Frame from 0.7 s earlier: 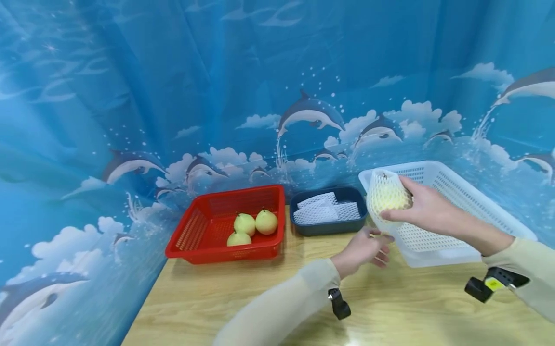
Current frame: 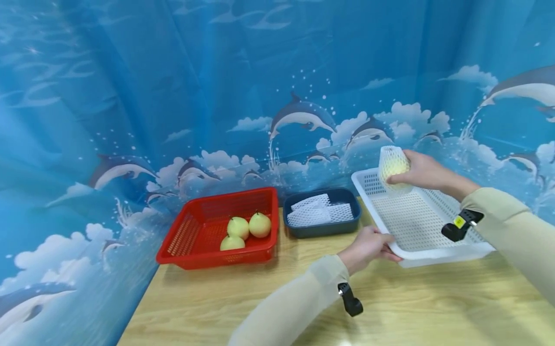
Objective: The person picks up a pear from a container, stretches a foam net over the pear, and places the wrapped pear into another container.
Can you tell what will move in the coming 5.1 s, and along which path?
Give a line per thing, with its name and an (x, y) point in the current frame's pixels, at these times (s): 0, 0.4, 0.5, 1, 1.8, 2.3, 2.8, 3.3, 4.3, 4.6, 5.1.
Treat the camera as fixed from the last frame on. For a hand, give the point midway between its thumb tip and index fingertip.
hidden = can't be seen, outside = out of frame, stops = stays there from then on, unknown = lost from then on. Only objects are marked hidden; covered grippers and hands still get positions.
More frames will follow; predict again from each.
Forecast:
yellow pear in white foam net: (395, 171) (400, 170) (401, 172) (410, 184) (413, 188) stops
left hand: (398, 241) (397, 241) (397, 241) (397, 240) (398, 239) (398, 239) (398, 241) (385, 242) (318, 252) (272, 242) (209, 235)
right hand: (390, 169) (398, 169) (399, 171) (408, 182) (409, 191) (414, 175) (400, 180) (385, 207) (355, 266) (353, 280) (348, 285)

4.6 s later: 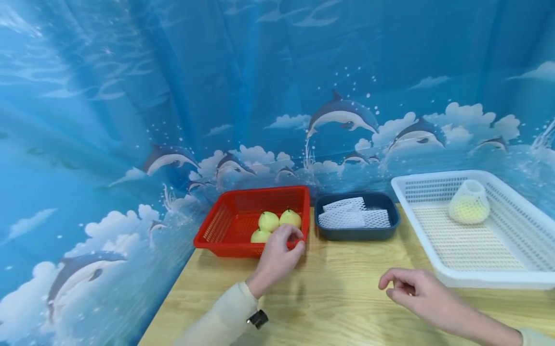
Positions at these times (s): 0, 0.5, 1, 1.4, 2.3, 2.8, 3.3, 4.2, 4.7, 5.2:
left hand: (302, 240) (242, 226) (210, 225) (203, 229) (204, 239) stops
right hand: (385, 291) (379, 295) (365, 293) (352, 286) (289, 231) (279, 209) (275, 209) (283, 222) (283, 222) (283, 227)

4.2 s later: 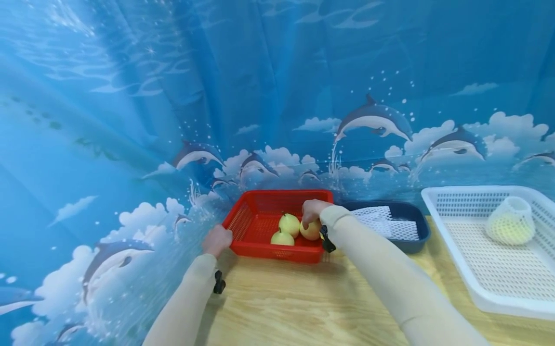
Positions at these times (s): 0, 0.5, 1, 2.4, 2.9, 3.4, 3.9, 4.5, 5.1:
yellow pear: (310, 228) (310, 228) (309, 229) (307, 219) (317, 218) (350, 234) (379, 258) (381, 280) (372, 275)
right hand: (305, 226) (304, 226) (304, 231) (301, 220) (310, 216) (344, 233) (374, 260) (375, 277) (367, 272)

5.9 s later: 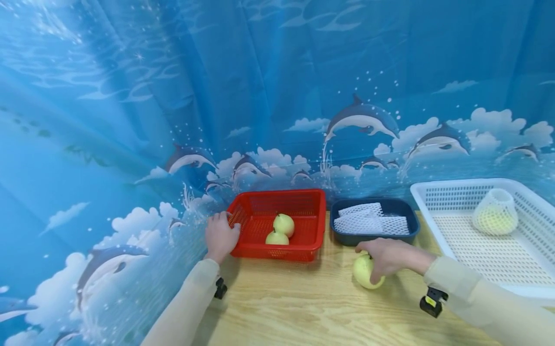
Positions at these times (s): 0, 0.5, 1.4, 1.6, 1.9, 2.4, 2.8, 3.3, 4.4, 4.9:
white foam net: (358, 225) (358, 225) (358, 225) (355, 223) (353, 221) (355, 214) (352, 226) (355, 258) (370, 244) (372, 247)
left hand: (233, 220) (268, 226) (312, 249) (316, 253) (317, 254) (320, 254) (325, 239) (355, 238) (350, 246) (351, 247)
right hand: (365, 268) (366, 248) (358, 214) (359, 215) (362, 212) (368, 200) (363, 213) (357, 234) (367, 228) (375, 232)

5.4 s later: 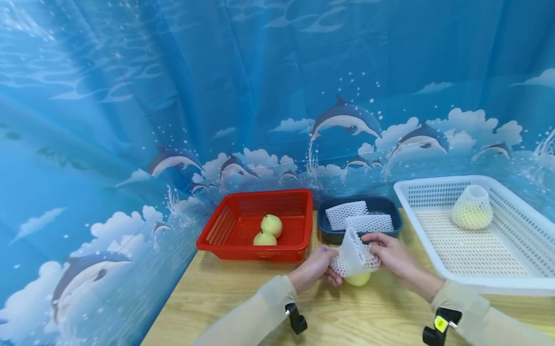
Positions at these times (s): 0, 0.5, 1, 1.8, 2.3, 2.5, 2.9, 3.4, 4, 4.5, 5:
yellow pear: (356, 273) (356, 273) (356, 273) (356, 269) (354, 268) (354, 268) (354, 269) (353, 270) (356, 260) (359, 252) (357, 253)
left hand: (341, 257) (336, 263) (336, 268) (343, 261) (348, 270) (347, 275) (347, 275) (347, 274) (349, 264) (359, 255) (358, 260)
right hand: (365, 246) (367, 256) (369, 263) (370, 261) (360, 271) (359, 271) (356, 273) (354, 272) (356, 263) (359, 255) (359, 255)

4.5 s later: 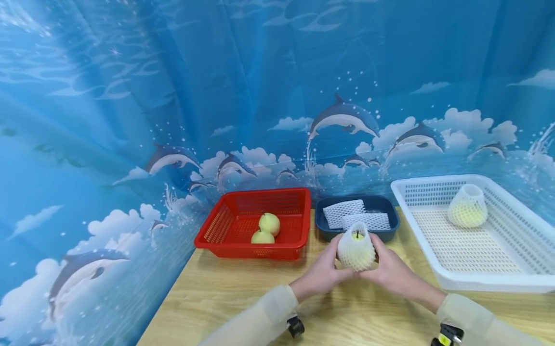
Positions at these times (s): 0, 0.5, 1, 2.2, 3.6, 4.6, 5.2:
yellow pear: (356, 250) (354, 251) (356, 253) (351, 254) (351, 257) (355, 257) (355, 261)
white foam net: (356, 247) (354, 248) (356, 251) (351, 252) (351, 254) (355, 255) (356, 260)

